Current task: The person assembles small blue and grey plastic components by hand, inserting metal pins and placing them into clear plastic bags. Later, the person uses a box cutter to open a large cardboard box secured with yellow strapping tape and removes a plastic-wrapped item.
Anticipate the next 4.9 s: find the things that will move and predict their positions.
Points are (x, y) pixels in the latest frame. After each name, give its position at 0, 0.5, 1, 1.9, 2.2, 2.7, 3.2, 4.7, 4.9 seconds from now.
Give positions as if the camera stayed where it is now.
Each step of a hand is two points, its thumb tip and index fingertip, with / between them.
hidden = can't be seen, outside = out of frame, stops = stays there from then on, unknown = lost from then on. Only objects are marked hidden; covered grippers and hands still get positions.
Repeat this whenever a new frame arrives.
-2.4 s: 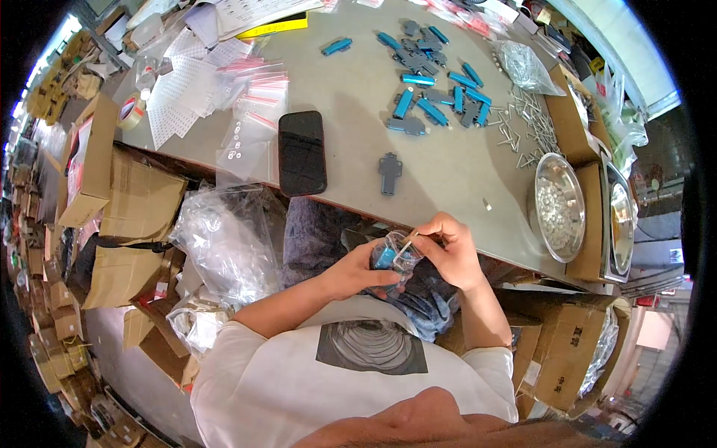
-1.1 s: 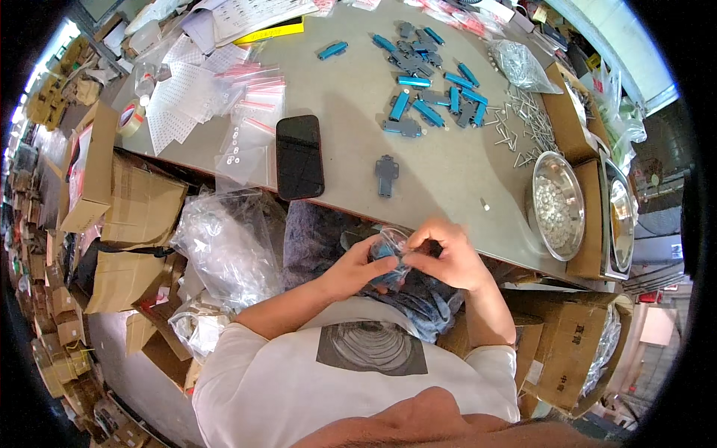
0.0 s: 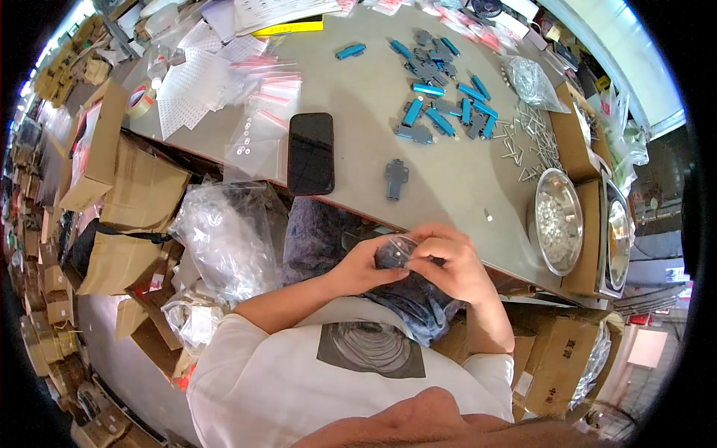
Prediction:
small clear zip bag: (393, 254) (394, 252) (406, 263) (405, 266) (401, 256) (392, 264) (395, 268) (399, 274) (397, 276)
left hand: (406, 275)/(412, 252) (402, 260)/(406, 241) (404, 256)/(406, 249) (395, 255)/(395, 250) (383, 222)/(385, 226) (401, 261)/(389, 223) (399, 260)/(388, 218) (401, 260)/(399, 231) (401, 262)/(399, 231)
right hand: (416, 262)/(420, 252) (413, 254)/(418, 248) (416, 262)/(427, 255) (422, 269)/(429, 263) (433, 260)/(440, 246) (411, 253)/(414, 256) (414, 261)/(419, 255) (417, 258)/(424, 247) (412, 263)/(417, 255)

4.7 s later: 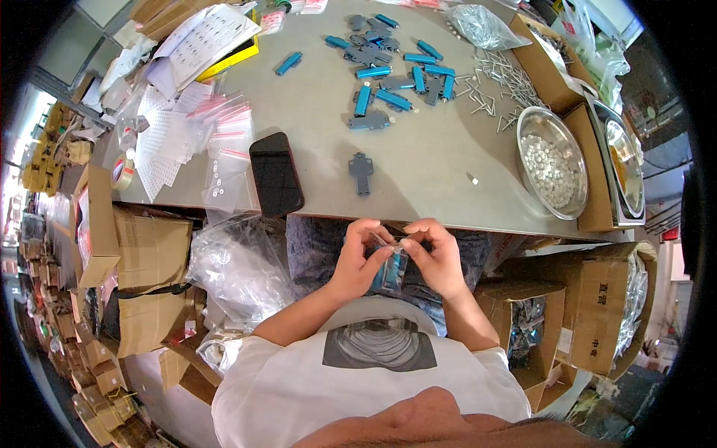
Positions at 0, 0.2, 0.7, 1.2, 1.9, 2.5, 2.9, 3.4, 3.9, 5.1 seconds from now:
small clear zip bag: (389, 267) (387, 269) (384, 254) (399, 255) hidden hidden hidden hidden hidden hidden
small clear zip bag: hidden hidden hidden hidden (227, 199) (362, 265) (370, 270) (366, 258) (351, 268) (356, 268)
blue and grey plastic component: (369, 121) (369, 121) (369, 121) (369, 121) (369, 121) (369, 121) (369, 121) (369, 121) (385, 130) (356, 270)
left hand: (389, 252)/(377, 224) (390, 254)/(377, 224) (394, 268)/(383, 222) (407, 270)/(393, 223) (247, 220)/(243, 202) (364, 272)/(361, 268) (379, 267)/(374, 261) (373, 262)/(364, 239) (372, 247)/(387, 233) (349, 219)/(379, 226)
right hand: (403, 246)/(407, 232) (399, 252)/(401, 243) (400, 254)/(402, 239) (420, 254)/(420, 243) (538, 274)/(545, 264) (395, 281)/(391, 262) (387, 280)/(379, 261) (375, 286)/(360, 268) (403, 134)/(397, 119) (408, 116)/(407, 104)

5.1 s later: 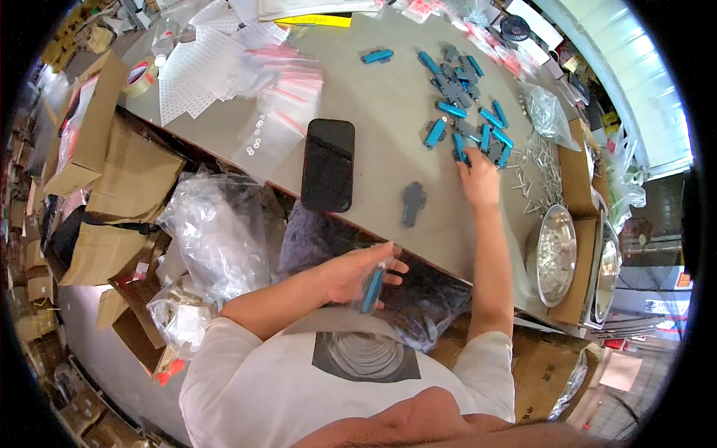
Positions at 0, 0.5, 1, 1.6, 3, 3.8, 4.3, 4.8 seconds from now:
small clear zip bag: (371, 289) (381, 302) (386, 311) (384, 283) (398, 309) (386, 332) (390, 316) (398, 289)
blue and grey plastic component: (372, 291) (382, 307) (383, 325) (382, 301) hidden hidden hidden hidden
blue and grey plastic component: (459, 148) (421, 267) (394, 301) hidden hidden hidden hidden hidden
blue and grey plastic component: (435, 133) (435, 133) (435, 133) (435, 133) (416, 297) (386, 332) hidden hidden
left hand: (388, 242)/(403, 256) (403, 258)/(419, 276) (402, 264)/(418, 290) (392, 294)/(407, 267) (402, 267)/(422, 299) (395, 280)/(415, 311) (393, 335)/(400, 308) (403, 311)/(413, 286)
right hand: (463, 165)/(467, 154) (441, 260)/(438, 247) (406, 276)/(410, 277) (433, 150)/(440, 144) (427, 274)/(433, 270) (408, 312)/(407, 313) (401, 317)/(405, 313) (513, 190)/(511, 183)

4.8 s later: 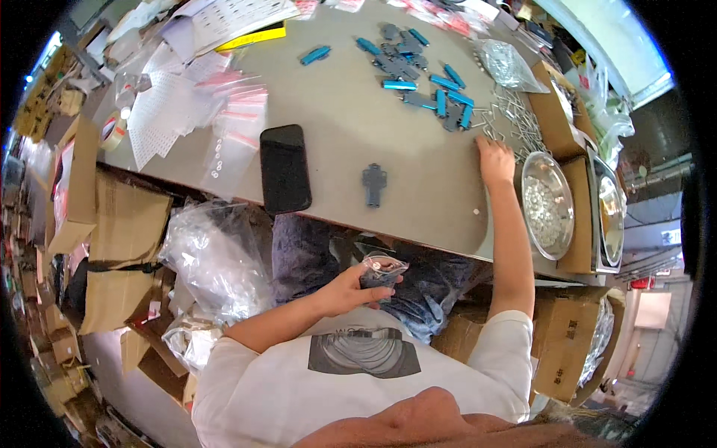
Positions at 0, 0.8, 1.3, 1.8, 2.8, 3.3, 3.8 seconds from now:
small clear zip bag: (381, 273) (383, 270) (389, 280) (385, 274) (400, 278) (396, 273) (393, 275)
left hand: (389, 294)/(396, 268) (392, 292)/(401, 268) (395, 299)/(406, 276) (396, 291)/(400, 275) (394, 276)/(394, 270) (390, 261)/(387, 258) (387, 264)/(386, 261)
right hand: (486, 150)/(482, 142) (415, 253)/(416, 249) (409, 264)/(409, 261) (406, 285)/(411, 272) (404, 281)/(409, 271) (410, 273)/(418, 266) (406, 273)/(411, 264)

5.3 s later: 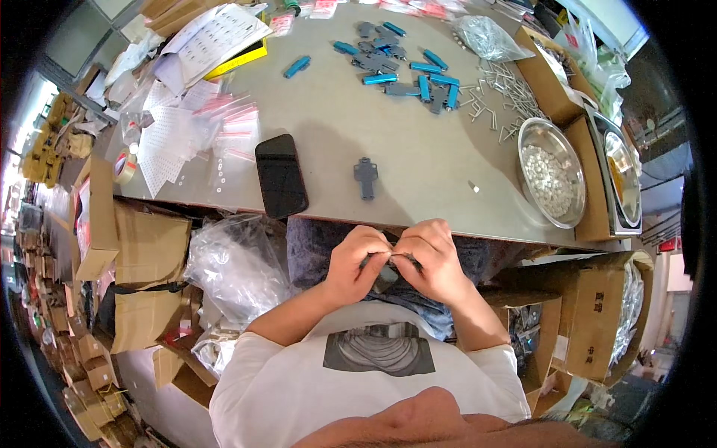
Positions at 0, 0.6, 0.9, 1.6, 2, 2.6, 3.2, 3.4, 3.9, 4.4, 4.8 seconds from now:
small clear zip bag: (390, 268) (421, 252) hidden hidden hidden hidden hidden hidden hidden hidden hidden
small clear zip bag: hidden hidden hidden (199, 198) (331, 244) (367, 246) (374, 241) (380, 235) (396, 230) (397, 211) (388, 197)
blue and grey plastic component: (365, 177) (365, 177) (365, 177) (365, 177) (365, 177) (365, 177) (365, 177) (365, 177) (365, 177) (342, 159) (335, 162)
bunch of blue and grey plastic components: (379, 55) (379, 55) (379, 55) (379, 55) (379, 55) (379, 55) (379, 55) (379, 55) (379, 55) (385, 67) (375, 136)
left hand: (385, 252)/(384, 250) (382, 243)/(382, 235) (249, 181)/(239, 168) (197, 205)/(195, 206) (314, 255)/(325, 242) (373, 246)/(364, 245) (379, 257)/(381, 230) (383, 251)/(384, 208) (410, 245)/(409, 211) (410, 222)/(405, 193) (411, 205)/(399, 178)
right hand: (399, 257)/(402, 250) (452, 255)/(453, 253) (552, 286)/(549, 292) (441, 228)/(447, 220) (359, 268)/(361, 235) (394, 256)/(397, 240) (391, 274)/(385, 252) (393, 285)/(384, 255) (400, 113)/(396, 103) (363, 51)/(368, 38) (362, 96)/(366, 77)

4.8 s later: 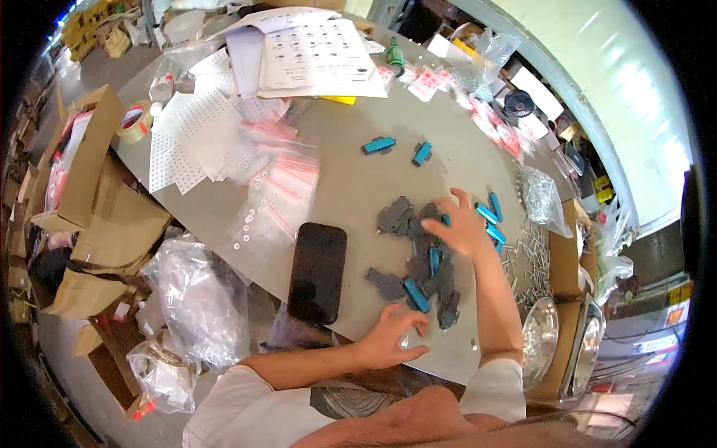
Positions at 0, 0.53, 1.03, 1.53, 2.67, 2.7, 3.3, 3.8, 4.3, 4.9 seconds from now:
small clear zip bag: (408, 337) (405, 341) (401, 335) (398, 340) (382, 401) (381, 402) (364, 406) (365, 412) (365, 421) hidden
blue and grey plastic component: (379, 146) (395, 175) (406, 223) stops
blue and grey plastic component: (422, 153) (439, 178) hidden hidden hidden hidden hidden hidden hidden hidden
bunch of blue and grey plastic components: (491, 222) (491, 222) (481, 227) (454, 253) stops
blue and grey plastic component: (448, 310) (448, 310) (448, 310) (448, 310) (400, 385) (393, 387) (356, 407) (356, 411) (352, 424) hidden
blue and grey plastic component: hidden hidden hidden hidden (432, 317) (432, 317) (431, 318) (401, 389) (376, 417) hidden
left hand: (423, 352)/(426, 326) (420, 355)/(426, 329) (417, 348)/(422, 323) (410, 356)/(418, 329) (389, 412)/(402, 392) (390, 411)/(401, 394) (382, 382)/(390, 380) (384, 393)/(394, 386) (379, 388)/(389, 403) (383, 389)/(387, 405)
right hand: (425, 219)/(435, 197) (395, 181)/(397, 165) (475, 211)/(482, 202) (443, 332)/(448, 317) (418, 391)/(434, 383) (408, 391)/(424, 383) (435, 322)/(432, 305) (411, 376)/(415, 363) (392, 403)/(396, 401) (386, 399)/(386, 391)

